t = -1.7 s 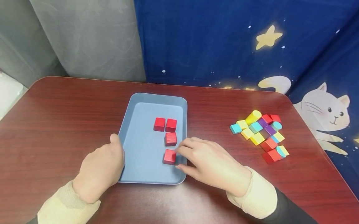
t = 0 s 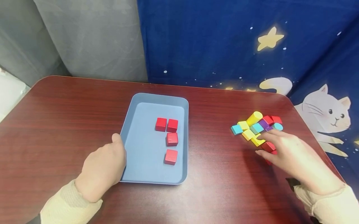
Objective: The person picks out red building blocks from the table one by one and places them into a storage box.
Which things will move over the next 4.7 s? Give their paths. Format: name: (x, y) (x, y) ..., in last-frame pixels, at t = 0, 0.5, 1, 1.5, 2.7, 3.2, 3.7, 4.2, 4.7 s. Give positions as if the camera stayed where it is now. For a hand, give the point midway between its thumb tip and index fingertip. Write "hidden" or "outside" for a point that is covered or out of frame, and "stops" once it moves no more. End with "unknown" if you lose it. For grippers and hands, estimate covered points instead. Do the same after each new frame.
red cube block: (270, 160) (271, 158) (271, 158) (270, 158) (233, 143) (200, 138) (178, 134) (159, 135) (157, 136)
right hand: (255, 148) (270, 154) (270, 156) (265, 160) (225, 144) (192, 140) (170, 138) (154, 137) (153, 137)

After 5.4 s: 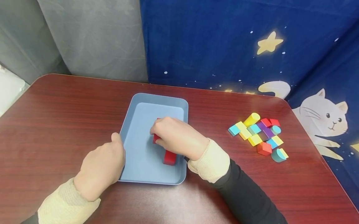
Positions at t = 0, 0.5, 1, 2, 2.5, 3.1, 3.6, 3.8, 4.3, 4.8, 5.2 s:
right hand: (155, 140) (159, 140) (158, 141) (155, 142) (170, 134) (203, 147) (226, 151) (235, 152) (255, 149) (264, 147) (260, 148)

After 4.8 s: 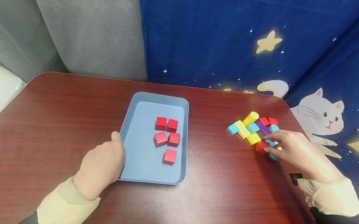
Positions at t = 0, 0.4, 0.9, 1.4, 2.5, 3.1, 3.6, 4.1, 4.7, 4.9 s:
red cube block: (262, 147) (262, 147) (261, 149) (256, 146) (200, 141) (170, 149) (158, 154) (156, 156) (155, 158) (155, 159)
right hand: (262, 145) (259, 147) (255, 151) (251, 148) (193, 145) (167, 154) (158, 159) (155, 160) stops

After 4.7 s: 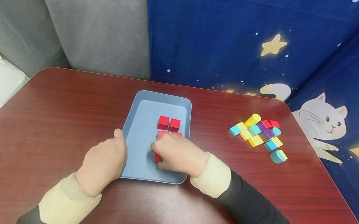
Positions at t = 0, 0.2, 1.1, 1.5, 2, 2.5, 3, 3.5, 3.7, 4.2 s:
right hand: (158, 161) (158, 161) (155, 157) (174, 151) (207, 147) (239, 133) (256, 122) (263, 123) (265, 123) (261, 124)

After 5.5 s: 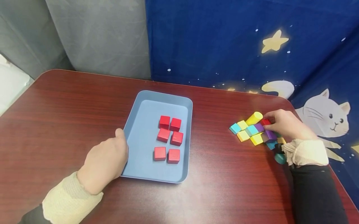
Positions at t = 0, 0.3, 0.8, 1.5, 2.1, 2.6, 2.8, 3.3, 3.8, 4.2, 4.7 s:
red cube block: (265, 123) (263, 121) (264, 120) (269, 114) (260, 112) (232, 111) (216, 113) (183, 124) (151, 138) (140, 150) (140, 156)
right hand: (259, 123) (258, 121) (258, 120) (260, 115) (251, 113) (223, 113) (207, 114) (173, 127) (145, 139) (140, 153) (140, 157)

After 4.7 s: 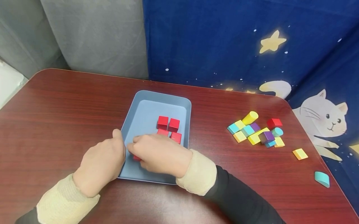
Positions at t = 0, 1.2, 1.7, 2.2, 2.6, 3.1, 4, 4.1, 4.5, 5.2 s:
right hand: (138, 158) (151, 142) (192, 124) (227, 122) (248, 113) (265, 111) (273, 119) (272, 120) (268, 124) (265, 123)

